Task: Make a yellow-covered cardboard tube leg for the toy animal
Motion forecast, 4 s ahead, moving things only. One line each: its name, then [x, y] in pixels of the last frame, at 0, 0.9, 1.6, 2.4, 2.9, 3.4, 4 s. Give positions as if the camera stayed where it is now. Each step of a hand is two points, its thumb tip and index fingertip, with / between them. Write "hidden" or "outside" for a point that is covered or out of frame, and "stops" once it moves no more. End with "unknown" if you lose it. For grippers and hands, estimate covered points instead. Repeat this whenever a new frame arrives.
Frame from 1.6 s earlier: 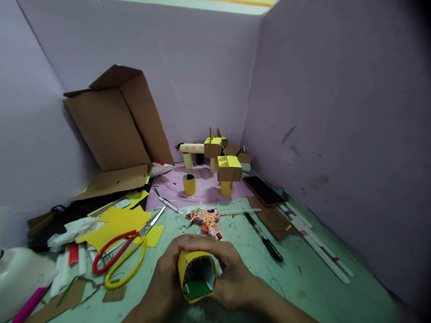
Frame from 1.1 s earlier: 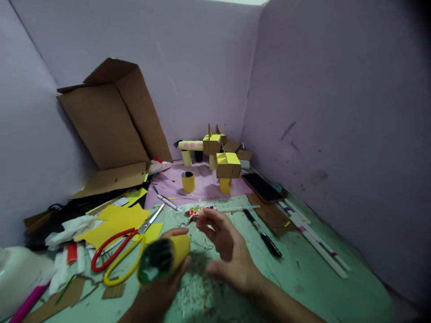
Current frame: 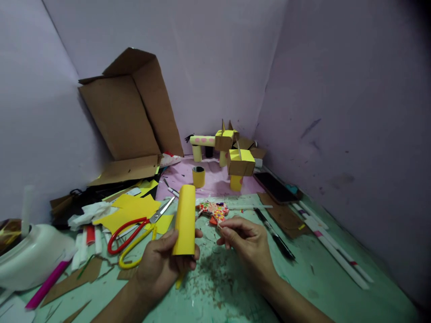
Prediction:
long yellow-covered cardboard tube: [185, 220] [185, 224] [208, 237] [214, 248] [212, 261] [212, 253] [210, 253]
left hand: [185, 230]/[193, 231] [180, 231]/[197, 220] [211, 258]/[212, 252] [217, 271]/[215, 266] [207, 270]/[219, 283] [216, 274]/[219, 260] [213, 268]/[220, 260]
right hand: [219, 229]/[219, 227] [212, 234]/[215, 205] [203, 243]/[203, 226] [213, 237]/[210, 230] [226, 257]/[199, 227] [205, 246]/[204, 223] [205, 243]/[202, 224]

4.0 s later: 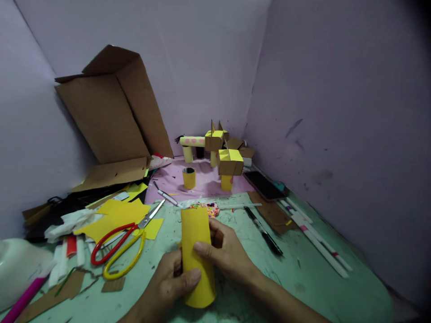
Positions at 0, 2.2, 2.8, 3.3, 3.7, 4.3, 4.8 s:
long yellow-covered cardboard tube: [198, 257] hidden [170, 241] [170, 241] [170, 241] [170, 241] [172, 252]
white marker with purple band: [331, 249] [341, 234] [217, 280] [199, 302] [198, 306] [230, 248] [227, 239]
small white marker cap: hidden [306, 206] [200, 255] [174, 278] [171, 287] [146, 229] [137, 227]
right hand: [193, 247]/[191, 227] [316, 216]/[324, 222] [206, 261]/[208, 281] [188, 280]/outside [182, 285]/outside [220, 237]/[223, 259] [223, 233]/[217, 230]

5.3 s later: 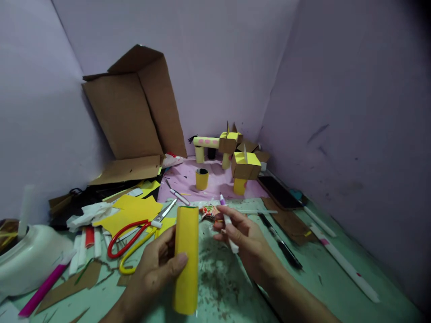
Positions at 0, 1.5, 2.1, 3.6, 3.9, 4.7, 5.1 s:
long yellow-covered cardboard tube: [187, 259] [206, 265] [202, 264] [201, 261] [204, 262] stops
white marker with purple band: [229, 224] [218, 228] [225, 238] [265, 210] [254, 219] [259, 234] [258, 230]
left hand: [190, 249]/[192, 223] [216, 292]/[217, 253] [209, 286]/[212, 250] [210, 252]/[207, 248] [215, 255]/[211, 249] stops
right hand: [225, 227]/[217, 209] [226, 256]/[201, 227] [238, 224]/[207, 232] [267, 222]/[244, 191] [250, 211]/[233, 215] [230, 223]/[233, 229] [232, 221]/[234, 230]

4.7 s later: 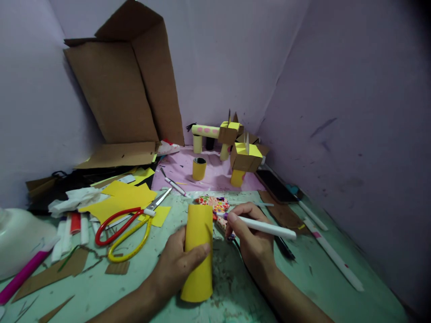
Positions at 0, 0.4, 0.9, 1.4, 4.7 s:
long yellow-covered cardboard tube: [198, 252] [198, 252] [199, 243] [199, 239] hidden
white marker with purple band: [259, 225] [258, 222] [252, 223] [246, 225] hidden

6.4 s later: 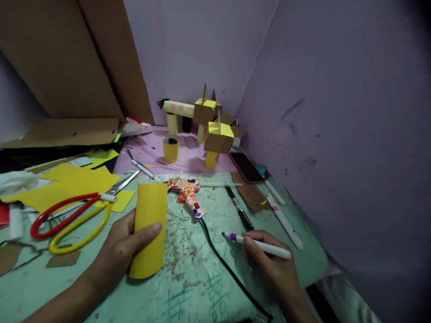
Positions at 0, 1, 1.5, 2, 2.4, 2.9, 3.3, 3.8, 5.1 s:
white marker with purple band: [258, 245] [257, 249] [257, 248] [257, 236] [253, 234] stops
right hand: [244, 237]/[243, 242] [243, 240]/[241, 248] [242, 242]/[246, 246] [249, 231]/[248, 235] [245, 229]/[244, 235] [244, 231]/[244, 237] [242, 230]/[245, 237] [241, 228]/[244, 236] [241, 232]/[243, 235]

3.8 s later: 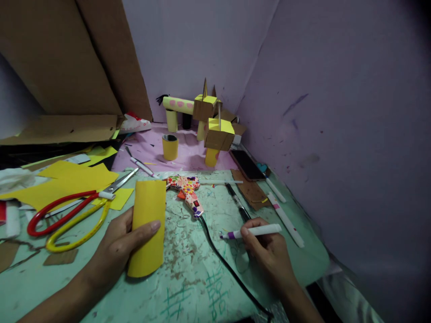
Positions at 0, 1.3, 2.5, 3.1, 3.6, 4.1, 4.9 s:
long yellow-covered cardboard tube: [148, 228] [148, 228] [153, 233] [153, 232] [127, 225] [153, 235] [153, 237]
white marker with purple band: [252, 231] [252, 231] [204, 199] [196, 199] [213, 185] [207, 192] [203, 194]
left hand: [160, 221]/[156, 224] [160, 221]/[155, 224] [164, 223]/[163, 217] [163, 220]/[166, 212] [131, 209]/[153, 204] [164, 223]/[171, 216] [166, 227]/[168, 214]
right hand: [241, 226]/[245, 235] [242, 230]/[243, 234] [188, 193]/[183, 192] [179, 195]/[174, 195] [203, 175]/[197, 180] [192, 185]/[189, 191] [188, 187]/[184, 188]

